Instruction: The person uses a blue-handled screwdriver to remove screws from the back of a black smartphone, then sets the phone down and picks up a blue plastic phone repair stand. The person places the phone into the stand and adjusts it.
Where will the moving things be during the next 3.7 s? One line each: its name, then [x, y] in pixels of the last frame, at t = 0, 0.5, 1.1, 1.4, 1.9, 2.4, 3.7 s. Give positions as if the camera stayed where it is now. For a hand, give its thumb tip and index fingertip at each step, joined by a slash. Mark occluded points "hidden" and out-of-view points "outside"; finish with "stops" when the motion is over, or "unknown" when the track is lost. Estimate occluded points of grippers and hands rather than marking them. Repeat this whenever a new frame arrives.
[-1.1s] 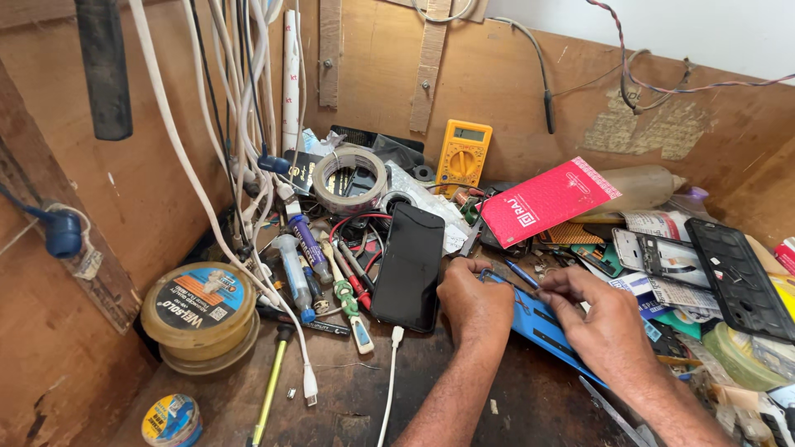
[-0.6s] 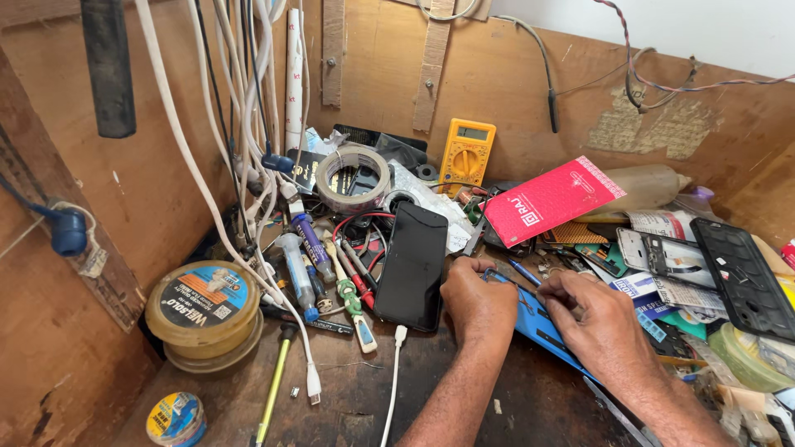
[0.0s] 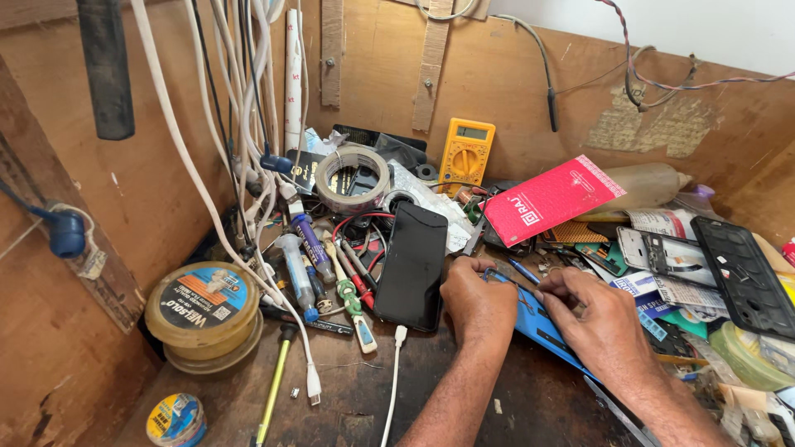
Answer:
right hand: [545, 299]/[549, 282] [552, 294]/[552, 281] [545, 304]/[547, 287] [545, 306]/[549, 289] [538, 351]/[551, 289] [531, 355]/[559, 283] [531, 355]/[560, 285]

